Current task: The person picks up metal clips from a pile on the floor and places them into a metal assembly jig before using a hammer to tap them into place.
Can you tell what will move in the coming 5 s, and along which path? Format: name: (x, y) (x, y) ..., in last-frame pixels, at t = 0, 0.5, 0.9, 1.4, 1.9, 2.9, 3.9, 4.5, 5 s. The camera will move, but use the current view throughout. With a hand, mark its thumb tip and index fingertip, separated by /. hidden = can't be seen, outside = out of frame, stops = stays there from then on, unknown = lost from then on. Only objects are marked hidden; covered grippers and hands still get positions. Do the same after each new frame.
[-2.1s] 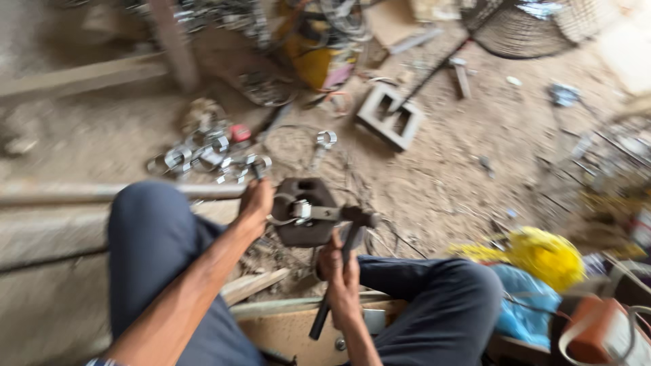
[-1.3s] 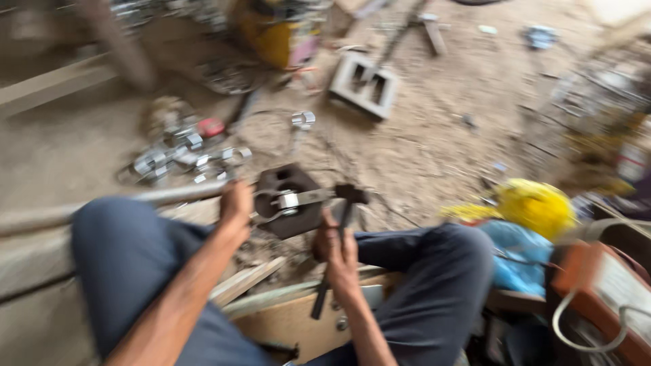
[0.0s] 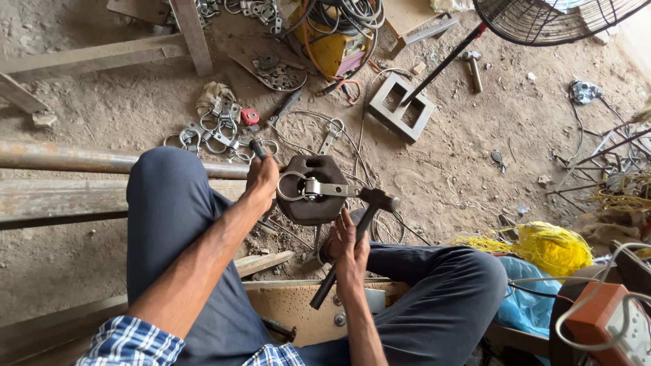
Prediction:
dark steel hammer: (355, 236) (392, 257) (363, 269) (348, 267) (350, 268) (354, 265) (404, 222) (382, 291) (377, 286)
steel punch rod: (260, 154) (247, 152) (268, 156) (263, 146) (326, 168) (335, 173) (340, 187) (315, 162) (326, 174)
left hand: (265, 158)/(272, 167) (258, 156)/(264, 165) (280, 178)/(274, 172) (276, 148)/(272, 157) (338, 177)/(338, 173) (344, 186)/(343, 182) (342, 194)/(344, 185) (327, 170)/(328, 167) (335, 185)/(336, 180)
right hand: (353, 227)/(350, 213) (390, 246)/(375, 240) (361, 252)/(355, 266) (343, 253)/(342, 269) (347, 251)/(345, 267) (357, 246)/(345, 261) (386, 207)/(374, 215) (395, 276)/(373, 285) (391, 270)/(369, 280)

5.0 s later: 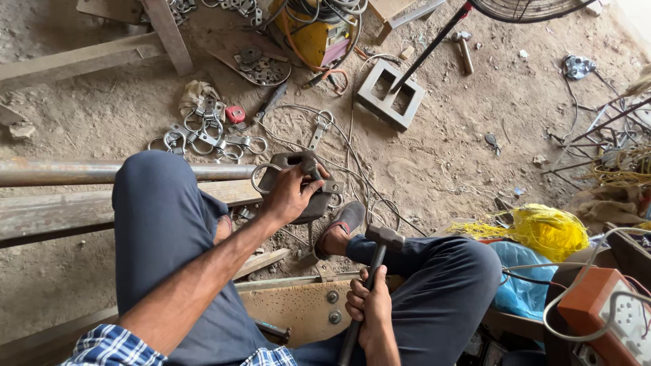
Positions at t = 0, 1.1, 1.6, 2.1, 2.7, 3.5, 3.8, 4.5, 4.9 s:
dark steel hammer: (370, 283) (374, 239) (468, 201) (366, 293) (366, 294) (365, 296) (364, 296) (353, 200) (348, 223)
steel punch rod: (313, 172) (327, 185) (330, 183) (311, 171) (313, 165) (321, 166) stops
right hand: (384, 265)/(363, 277) (372, 232)/(363, 246) (437, 220)/(408, 225) (376, 291)/(356, 308) (377, 285)/(357, 298) (375, 287)/(354, 302) (375, 287)/(354, 303) (350, 189)/(346, 203) (349, 219)/(345, 228)

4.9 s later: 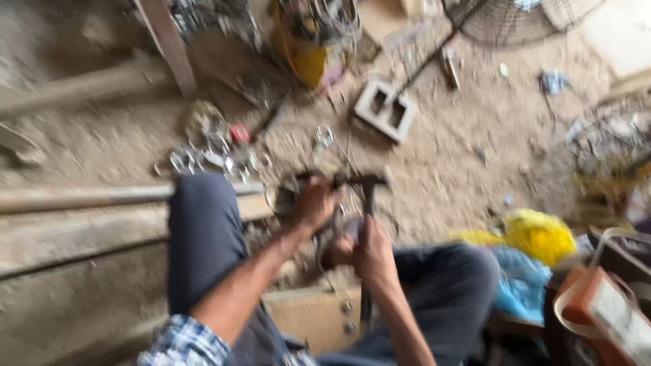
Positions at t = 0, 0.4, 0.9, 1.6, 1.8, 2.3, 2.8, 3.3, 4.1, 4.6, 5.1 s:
dark steel hammer: (368, 234) (383, 272) (365, 232) (359, 240) (357, 237) (373, 248) (389, 278) (392, 273) (386, 273) (394, 248) (513, 225)
steel punch rod: (333, 184) (315, 159) (253, 187) (266, 189) (260, 187) (259, 187) (259, 165) (333, 190) (336, 195) (345, 198) (341, 202)
metal clip with ring and strap: (302, 199) (302, 199) (313, 202) (320, 210) (317, 207) (317, 207) (309, 203) stops
left hand: (347, 191)/(341, 189) (327, 164)/(321, 162) (255, 183)/(268, 195) (269, 191)/(273, 208) (263, 194)/(271, 206) (282, 198)/(269, 202) (270, 166)/(274, 177) (346, 199)/(344, 193) (347, 203)/(346, 198) (350, 206)/(347, 192) (348, 206)/(343, 200)
right hand: (369, 230)/(365, 239) (383, 256)/(374, 270) (341, 227)/(353, 223) (339, 232)/(348, 234) (338, 229)/(348, 232) (352, 243)/(360, 236) (377, 263)/(376, 274) (381, 257)/(384, 269) (387, 256)/(376, 269) (395, 247)/(386, 260) (414, 235)/(412, 245)

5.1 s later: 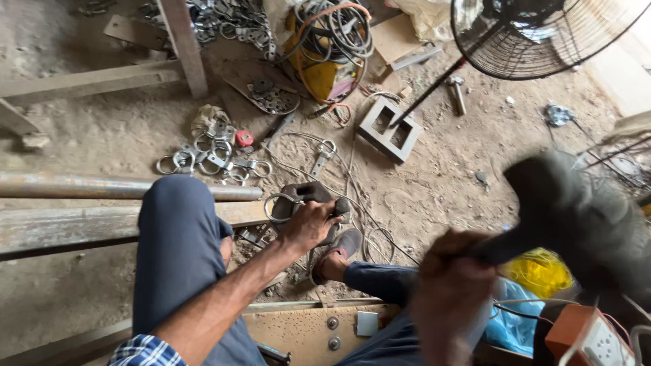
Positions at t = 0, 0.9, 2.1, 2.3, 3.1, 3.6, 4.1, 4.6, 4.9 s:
dark steel hammer: (503, 246) (370, 307) (366, 303) (367, 305) (367, 303) (366, 303) (368, 305) (364, 297) (363, 296)
steel punch rod: (336, 209) (324, 188) (330, 192) (332, 189) (341, 199) (340, 197) (333, 191) (334, 193) (329, 195)
left hand: (342, 214)/(338, 208) (335, 194)/(336, 192) (339, 201)/(335, 193) (340, 202)/(336, 195) (342, 213)/(345, 196) (352, 204)/(347, 194) (345, 201)/(343, 192) (345, 205)/(344, 196) (339, 205)/(338, 199)
right hand: (405, 248)/(402, 258) (378, 295)/(362, 306) (375, 293)/(358, 306) (376, 295)/(359, 309) (375, 294)/(359, 307) (374, 293)/(358, 306) (377, 294)/(361, 308) (371, 293)/(356, 308) (372, 291)/(356, 306)

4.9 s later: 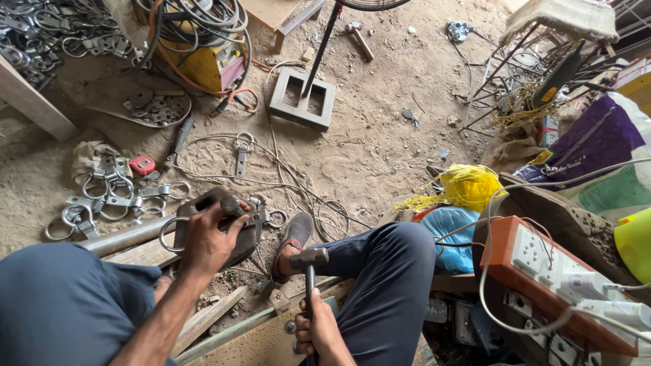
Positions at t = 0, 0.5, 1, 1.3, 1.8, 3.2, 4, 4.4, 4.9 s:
dark steel hammer: (309, 296) (315, 300) (313, 299) (314, 299) (314, 299) (313, 304) (304, 204) (315, 261) (320, 295)
steel punch rod: (232, 209) (244, 206) (238, 208) (239, 206) (242, 205) (242, 207) (244, 210) (250, 211) (219, 194)
left hand: (246, 216)/(244, 209) (254, 217)/(245, 210) (253, 223)/(248, 211) (255, 224)/(248, 205) (259, 220)/(251, 210) (253, 213)/(248, 210) (250, 213)/(249, 211) (248, 206)/(251, 203) (232, 200)/(231, 196)
right hand: (317, 287)/(305, 309) (319, 286)/(308, 307) (318, 287)/(306, 308) (319, 287)/(307, 307) (318, 286)/(307, 307) (318, 288)/(307, 311) (306, 215)/(305, 234) (311, 257)/(310, 270) (326, 276)/(313, 297)

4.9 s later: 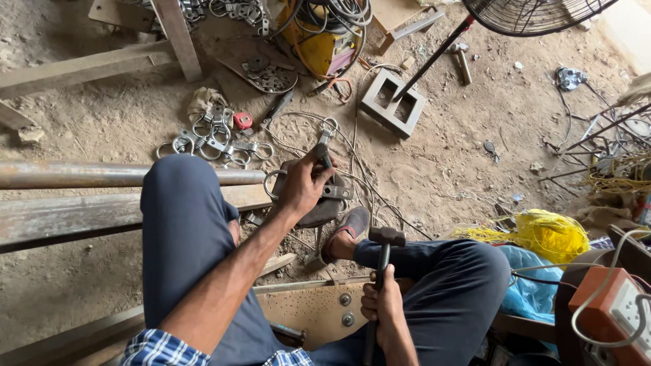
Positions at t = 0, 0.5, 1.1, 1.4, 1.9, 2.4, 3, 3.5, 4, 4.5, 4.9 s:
dark steel hammer: (379, 281) (378, 279) (386, 224) (463, 192) (398, 228) (354, 230) (328, 217) stops
steel punch rod: (323, 159) (333, 168) (340, 174) (341, 177) (335, 166) (302, 174) stops
left hand: (334, 167)/(332, 164) (344, 177)/(342, 171) (345, 181)/(343, 175) (347, 180)/(344, 176) (339, 171)/(336, 167) (302, 183)/(292, 176) (302, 187)/(286, 174) stops
right hand: (391, 265)/(372, 280) (389, 264)/(370, 280) (386, 221)/(378, 229) (438, 209)/(424, 216) (404, 226)/(388, 243) (350, 234)/(356, 225) (322, 226)/(342, 196) (324, 225)/(344, 195) stops

